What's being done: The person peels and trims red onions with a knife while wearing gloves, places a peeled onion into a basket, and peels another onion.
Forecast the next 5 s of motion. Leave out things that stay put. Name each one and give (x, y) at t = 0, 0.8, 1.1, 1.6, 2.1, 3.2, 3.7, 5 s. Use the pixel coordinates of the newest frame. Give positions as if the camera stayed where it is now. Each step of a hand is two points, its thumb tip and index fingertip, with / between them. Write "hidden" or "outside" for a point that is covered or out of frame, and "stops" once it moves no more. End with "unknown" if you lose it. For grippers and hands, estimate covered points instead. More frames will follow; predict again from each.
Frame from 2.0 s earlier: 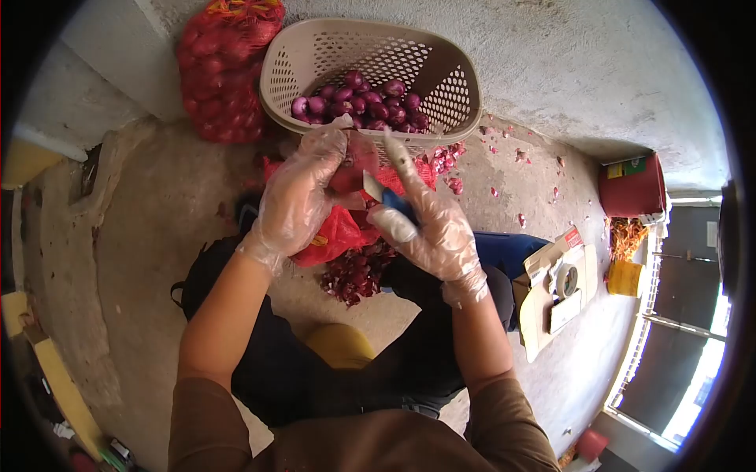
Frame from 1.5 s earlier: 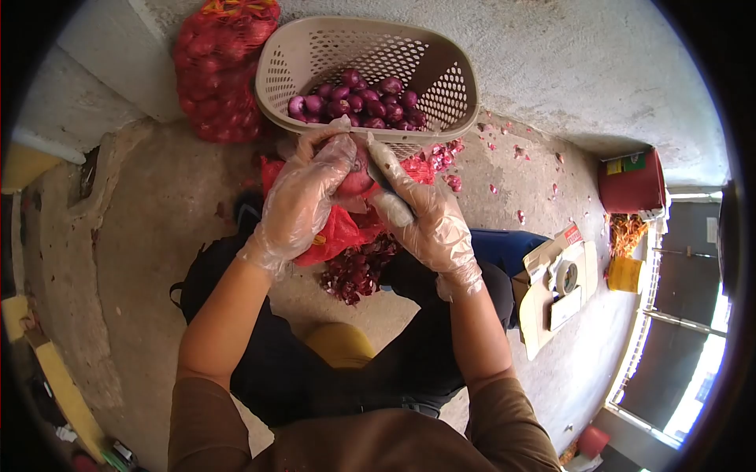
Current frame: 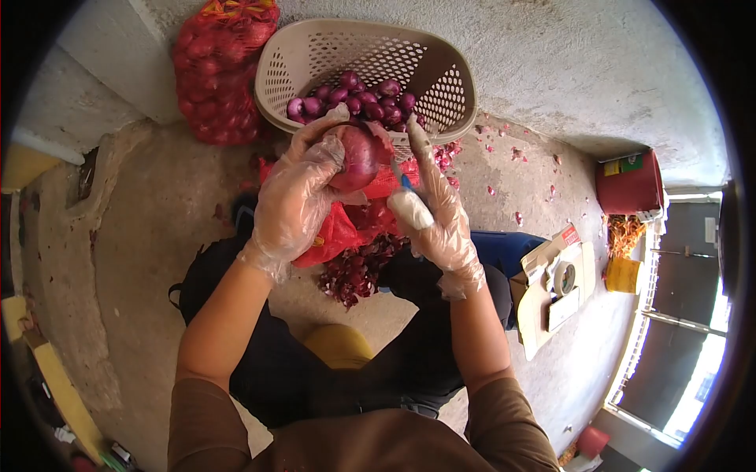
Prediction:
large red onion: (351, 157) (332, 163) (329, 161) (340, 171) (344, 167) (369, 170) (355, 164) (354, 165)
small blue-handled knife: (402, 178) (402, 172) hidden hidden hidden (404, 176) (378, 196) (386, 187)
left hand: (328, 159)/(344, 113) (319, 165)/(340, 127) (323, 156)/(336, 131) (335, 174)/(360, 128) (325, 146)/(359, 122) (342, 146)/(370, 132) (329, 142)/(363, 128) (333, 147)/(345, 124)
right hand: (391, 198)/(409, 138) (395, 189)/(394, 139) (406, 191)/(403, 141) (365, 214)/(353, 176) (431, 174)/(420, 136) (388, 188)/(405, 133) (369, 217)/(393, 142) (382, 206)/(382, 142)

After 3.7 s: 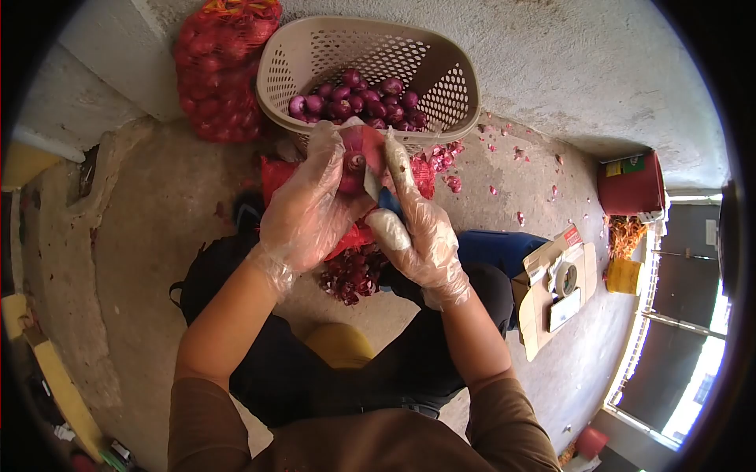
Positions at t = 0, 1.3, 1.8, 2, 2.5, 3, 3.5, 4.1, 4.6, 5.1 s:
large red onion: (359, 163) (359, 164) (366, 168) (367, 168) (364, 168) (364, 165) (369, 166) (363, 168) (360, 175) (363, 184)
small blue-handled knife: (383, 196) (391, 186) (417, 169) (411, 186) (397, 187) (402, 192) (407, 180) (397, 193) (393, 187) (392, 187)
left hand: (334, 140)/(368, 126) (337, 145)/(349, 122) (348, 149)/(356, 121) (348, 149)/(358, 117) (337, 145)/(356, 122) (335, 149)/(360, 119) (336, 141)/(362, 123) (332, 150)/(352, 117) (337, 156)/(355, 128) (349, 160)/(380, 141)
right hand: (373, 217)/(398, 141) (386, 206)/(387, 141) (405, 187)/(412, 137) (404, 199)/(419, 135) (389, 209)/(396, 148) (401, 207)/(409, 138) (403, 206)/(400, 151) (394, 209)/(400, 144) (387, 207)/(384, 150) (387, 209)/(382, 154)

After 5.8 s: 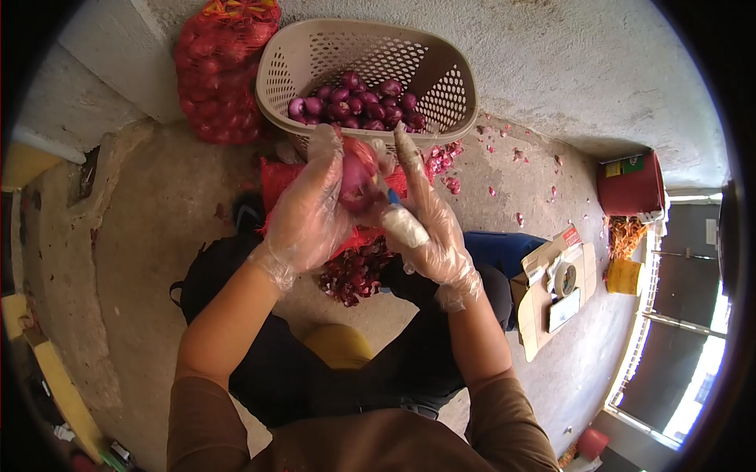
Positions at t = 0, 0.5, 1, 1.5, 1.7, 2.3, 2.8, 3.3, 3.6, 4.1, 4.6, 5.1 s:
large red onion: (357, 181) (350, 184) (347, 185) (351, 184) (349, 180) (364, 190) (360, 184) (351, 201) (348, 208) (345, 205) (351, 207) (348, 198)
small blue-handled knife: (390, 195) (381, 195) (389, 188) (408, 168) (387, 207) (413, 175) (423, 181) (390, 218) (386, 218) (384, 220) (389, 209) (389, 211)
left hand: (324, 144)/(373, 138) (322, 143)/(352, 129) (319, 144)/(347, 129) (325, 147)/(362, 146) (329, 150)/(358, 151) (357, 167)/(385, 162) (347, 189)/(365, 155) (346, 183)/(360, 174) (347, 176)/(369, 175) (334, 164)/(361, 172) (339, 169)/(365, 169) (329, 152)/(366, 143)
right hand: (385, 213)/(405, 138) (375, 220)/(376, 152) (391, 206)/(375, 160) (410, 189)/(394, 148) (385, 220)/(395, 146) (404, 187)/(401, 142) (415, 198)/(411, 150) (389, 241)/(389, 160) (384, 244)/(374, 182) (383, 249)/(371, 174) (383, 233)/(382, 159) (383, 235)/(388, 154)

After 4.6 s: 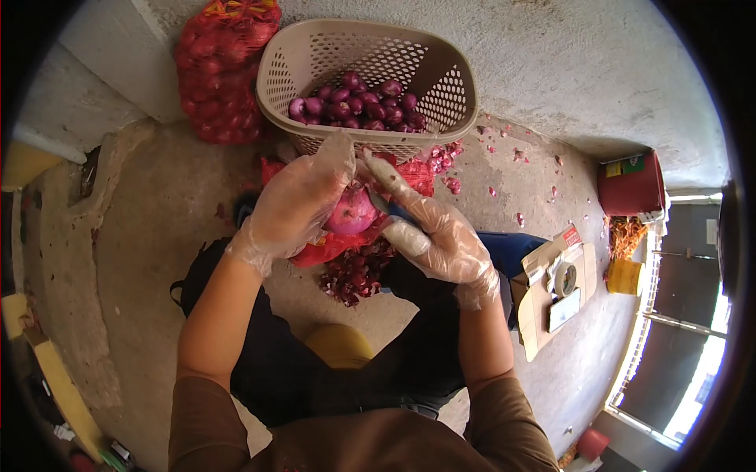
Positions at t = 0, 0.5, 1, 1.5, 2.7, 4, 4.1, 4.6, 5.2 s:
large red onion: (351, 206) (348, 197) (356, 190) (355, 171) (359, 172) (344, 163) (348, 167) (356, 174) (348, 169)
small blue-handled knife: (389, 208) (389, 210) (397, 192) (430, 179) (415, 191) (390, 209) (385, 207) (414, 192) (415, 175)
left hand: (338, 168)/(365, 169) (329, 151)/(366, 143) (342, 162)/(368, 145) (334, 160)/(358, 121) (351, 169)/(353, 126) (331, 168)/(326, 115) (346, 179)/(332, 121) (370, 197)/(346, 143) (344, 170)/(338, 122)
right hand: (383, 232)/(382, 159) (383, 234)/(387, 154) (390, 210)/(388, 153) (416, 206)/(419, 140) (414, 207)/(401, 145) (385, 231)/(394, 148) (378, 228)/(396, 144) (402, 211)/(399, 157) (409, 194)/(402, 140)

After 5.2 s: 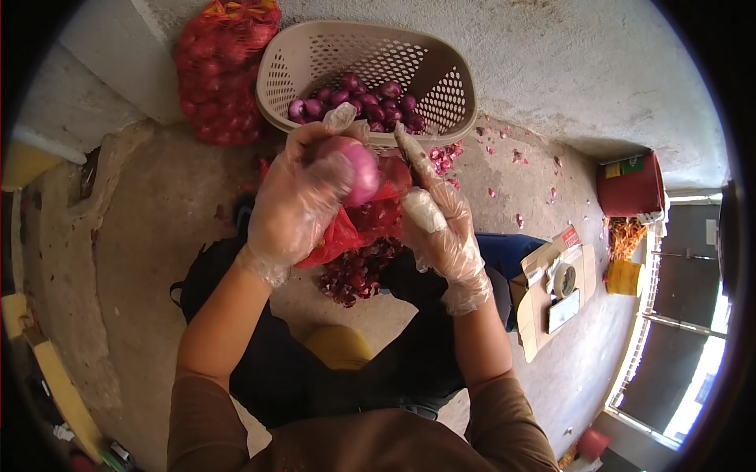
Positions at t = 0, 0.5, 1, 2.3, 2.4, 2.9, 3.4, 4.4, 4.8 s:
large red onion: (346, 171) (337, 187) (341, 192) (337, 180) (341, 182) (341, 182) (342, 178) (348, 182) (350, 180)
small blue-handled knife: (413, 177) (395, 213) (384, 204) (382, 205) (388, 198) (380, 205) (392, 204) (384, 190) (416, 180)
left hand: (343, 172)/(337, 124) (321, 178)/(345, 137) (340, 202)/(347, 144) (345, 212)/(354, 144) (352, 216)/(361, 147) (351, 216)/(358, 147) (346, 210)/(359, 129) (376, 209)/(353, 127) (339, 186)/(356, 135)
right hand: (407, 196)/(401, 142) (382, 232)/(389, 158) (377, 233)/(375, 172) (378, 226)/(378, 159) (379, 224)/(383, 154) (377, 228)/(373, 163) (389, 222)/(396, 149) (379, 221)/(378, 161) (402, 198)/(411, 137)

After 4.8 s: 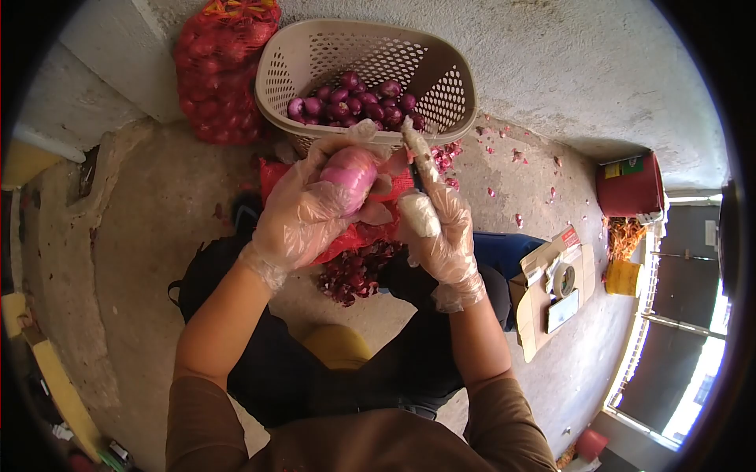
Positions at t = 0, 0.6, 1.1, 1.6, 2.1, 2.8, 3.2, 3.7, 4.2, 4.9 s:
small blue-handled knife: (416, 178) (440, 170) (399, 189) (398, 194) (415, 190) (416, 180) (418, 195) (399, 189) (423, 171) (403, 179)
left hand: (338, 184)/(356, 132) (326, 157)/(376, 155) (335, 159)/(381, 161) (333, 160)/(377, 159) (351, 204)/(369, 145) (370, 215)/(370, 146) (363, 208)/(360, 142) (375, 212)/(368, 142) (369, 209)/(359, 141) (369, 198)/(346, 125)
right hand: (402, 196)/(411, 135) (426, 188)/(451, 121) (389, 215)/(395, 152) (392, 223)/(390, 158) (409, 202)/(403, 150) (409, 201)/(402, 151) (410, 215)/(413, 140) (398, 213)/(384, 167) (415, 192)/(413, 145) (405, 184)/(423, 133)

